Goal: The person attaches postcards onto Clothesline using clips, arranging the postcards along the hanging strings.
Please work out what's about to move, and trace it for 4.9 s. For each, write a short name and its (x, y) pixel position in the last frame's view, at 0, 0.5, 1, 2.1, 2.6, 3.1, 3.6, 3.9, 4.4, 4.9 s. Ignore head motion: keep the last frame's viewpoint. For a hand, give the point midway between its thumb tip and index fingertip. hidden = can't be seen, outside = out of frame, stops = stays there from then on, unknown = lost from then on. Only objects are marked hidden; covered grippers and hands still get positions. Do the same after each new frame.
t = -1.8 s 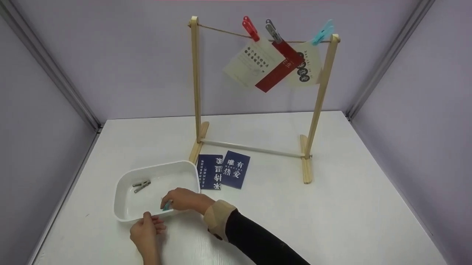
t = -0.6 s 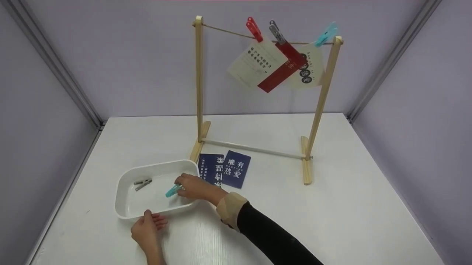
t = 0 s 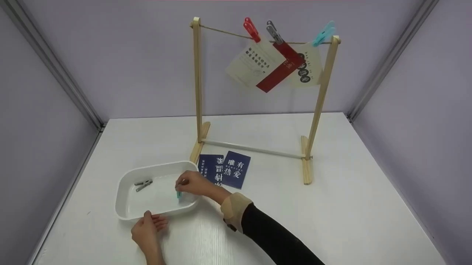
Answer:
teal clothespin: (179, 193) (177, 193) (161, 208) hidden hidden (180, 192) (184, 189) (204, 170) (262, 156) (268, 162)
left hand: (150, 214) (133, 214) (132, 213) (136, 216) (136, 215) (136, 217) (135, 216) (164, 185) (238, 165) (238, 164)
right hand: (175, 188) (175, 184) (167, 205) (170, 211) (174, 204) (176, 187) (182, 183) (208, 165) (266, 153) (273, 159)

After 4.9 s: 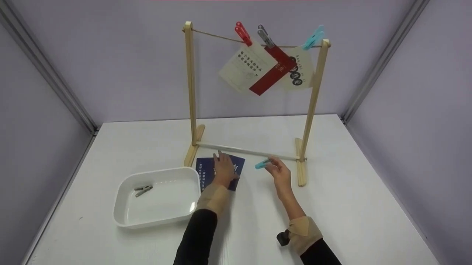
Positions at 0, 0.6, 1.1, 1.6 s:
teal clothespin: (263, 165) (262, 168) (271, 150) (260, 64)
navy postcard reading 唯有热爱: (231, 172) (240, 176) (243, 170) (229, 91)
left hand: (232, 167) (239, 165) (236, 151) (209, 93)
right hand: (267, 162) (266, 165) (276, 146) (269, 68)

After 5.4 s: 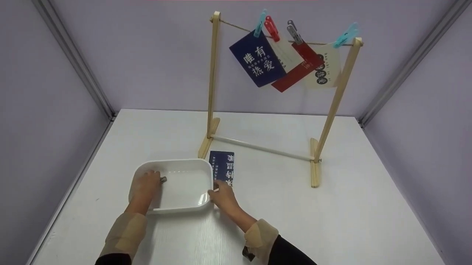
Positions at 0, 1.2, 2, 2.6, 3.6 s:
gray clothespin: (160, 180) (255, 167) (271, 174) (272, 175) (285, 137)
navy postcard reading 保持温柔: (222, 169) (221, 168) (222, 168) (244, 172) (242, 144)
left hand: (154, 182) (228, 170) (224, 162) (237, 171) (238, 133)
right hand: (209, 188) (252, 170) (269, 178) (272, 178) (291, 136)

